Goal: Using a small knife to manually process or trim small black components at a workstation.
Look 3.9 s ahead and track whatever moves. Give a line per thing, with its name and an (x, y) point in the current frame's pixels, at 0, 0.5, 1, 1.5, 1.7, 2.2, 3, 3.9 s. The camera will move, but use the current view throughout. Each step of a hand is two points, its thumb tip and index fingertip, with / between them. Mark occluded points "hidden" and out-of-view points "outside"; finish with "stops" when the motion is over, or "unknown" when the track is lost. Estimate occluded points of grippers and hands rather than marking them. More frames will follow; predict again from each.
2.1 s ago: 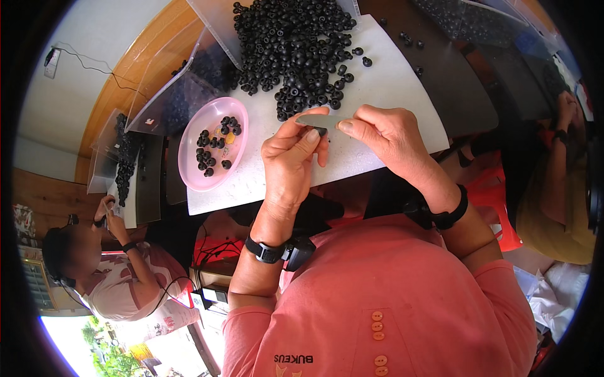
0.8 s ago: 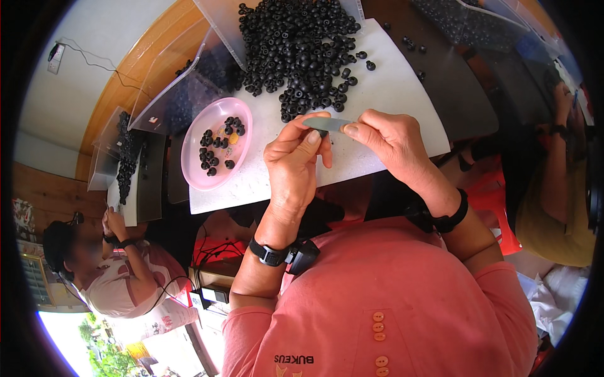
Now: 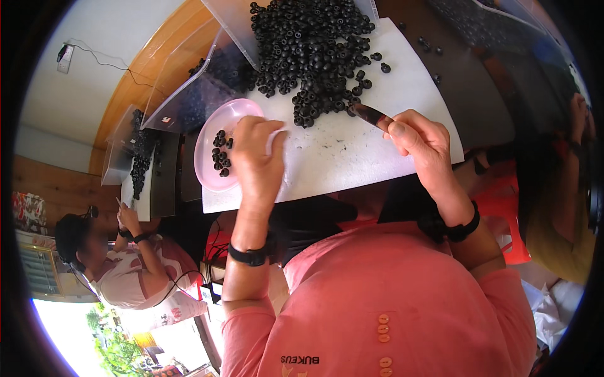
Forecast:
small knife: (375, 117) (364, 120) (343, 120) (337, 122) (337, 125) (336, 126) (340, 118) (342, 123)
small black component: (279, 142) (250, 146) stops
small black component: (307, 122) (316, 125) (330, 135) (337, 134) (334, 135) (334, 137) (336, 136) (324, 135)
left hand: (283, 135)/(280, 126) (316, 131)/(315, 122) (328, 142)/(331, 131) (330, 133)/(336, 128) (327, 132)/(335, 127) (330, 136)/(336, 117) (333, 138)/(337, 119) (319, 138)/(324, 122)
right hand: (392, 124)/(387, 139) (382, 125)/(385, 140) (361, 124)/(375, 134) (351, 122)/(371, 134) (351, 124)/(373, 136) (352, 126)/(375, 139) (356, 124)/(373, 136) (356, 129)/(376, 141)

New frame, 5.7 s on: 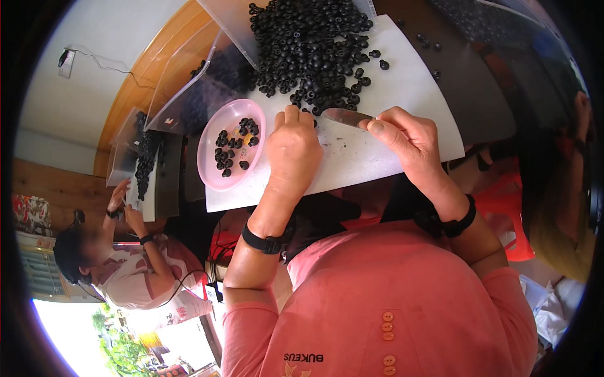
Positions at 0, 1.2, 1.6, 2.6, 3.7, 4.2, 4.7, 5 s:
small knife: (351, 118) (341, 121) (339, 123) (344, 124) (360, 116) stops
small black component: (314, 123) (333, 132) (334, 133) (337, 133) (255, 124) hidden hidden hidden
left hand: (309, 131)/(308, 126) (325, 133)/(328, 126) (327, 132)/(331, 128) (334, 133)/(339, 115) (255, 132)/(253, 114) (306, 119)/(304, 111) (299, 132)/(306, 121) (313, 126)/(303, 123)
right hand: (372, 123)/(380, 137) (356, 124)/(379, 138) (356, 125)/(378, 139) (359, 129)/(382, 142) (378, 121)/(385, 138) stops

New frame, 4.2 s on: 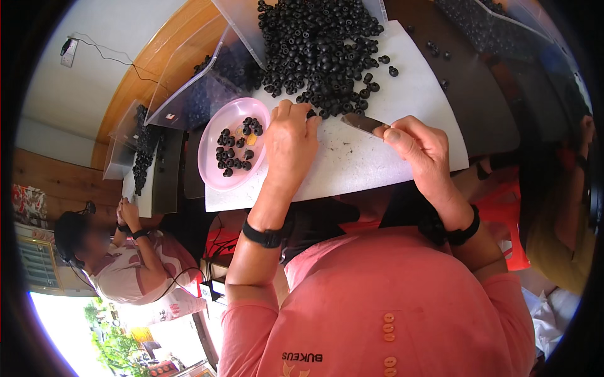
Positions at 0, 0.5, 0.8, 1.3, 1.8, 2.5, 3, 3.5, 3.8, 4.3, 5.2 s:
small knife: (368, 124) (365, 126) (367, 125) (363, 124) (363, 123) (356, 118) (345, 120) (346, 122) stops
small black component: (311, 114) (313, 125) (313, 123) (316, 124) (319, 124) (320, 119) (337, 129) (341, 133) stops
left hand: (312, 121)/(310, 112) (305, 134)/(312, 123) (318, 129)/(309, 125) (306, 125)/(306, 119) (315, 130)/(320, 116) (314, 124)/(311, 117) (331, 130)/(333, 123) (335, 133)/(339, 127) (334, 133)/(341, 122) stops
right hand: (386, 132)/(386, 143) (384, 132)/(387, 144) (383, 130)/(390, 144) (381, 129)/(383, 139) (380, 126)/(384, 138) (374, 126)/(392, 143) (360, 124)/(378, 132) (362, 125)/(381, 136) (362, 127)/(383, 138) (362, 131)/(383, 141) (369, 128)/(378, 134)

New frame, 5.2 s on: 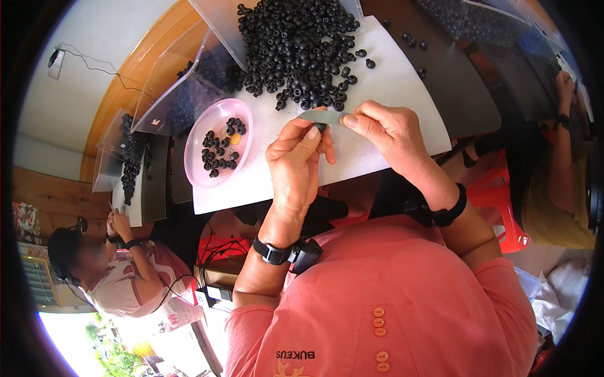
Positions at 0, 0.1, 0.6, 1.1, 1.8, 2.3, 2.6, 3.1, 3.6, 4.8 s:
small knife: (328, 117) (328, 118) (341, 110) (355, 103) (352, 107) (339, 108) (329, 111) (326, 117) stops
small black component: hidden hidden hidden (301, 103) (297, 117) (297, 117) (312, 125) (321, 127) stops
left hand: (314, 127)/(320, 113) (312, 128)/(318, 114) (209, 135)/(206, 124) (305, 111)/(298, 102) (298, 121)/(292, 117) (296, 118)/(296, 112) (308, 126)/(314, 120) (314, 127)/(318, 122) (316, 129)/(321, 125) (318, 132)/(325, 111)
right hand: (349, 119)/(358, 125) (346, 121)/(356, 126) (361, 115)/(365, 126) (376, 110)/(369, 119) (370, 114)/(368, 124) (359, 113)/(366, 127) (346, 113)/(372, 132) (343, 116)/(369, 132) (343, 118)/(369, 132) (345, 122)/(373, 136)

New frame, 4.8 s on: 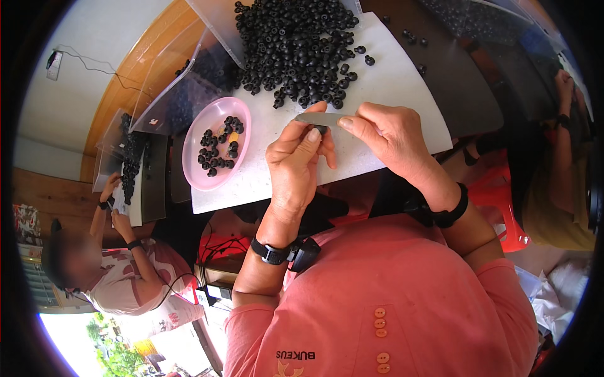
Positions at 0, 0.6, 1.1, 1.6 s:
small knife: (326, 119) (326, 122) (330, 110) (352, 100)
left hand: (317, 130)/(323, 109) (317, 130)/(323, 111) (307, 131)/(312, 112) (226, 132)/(222, 119)
right hand: (344, 119)/(373, 134) (342, 124)/(372, 135) (350, 113)/(372, 130) (371, 108)/(370, 121)

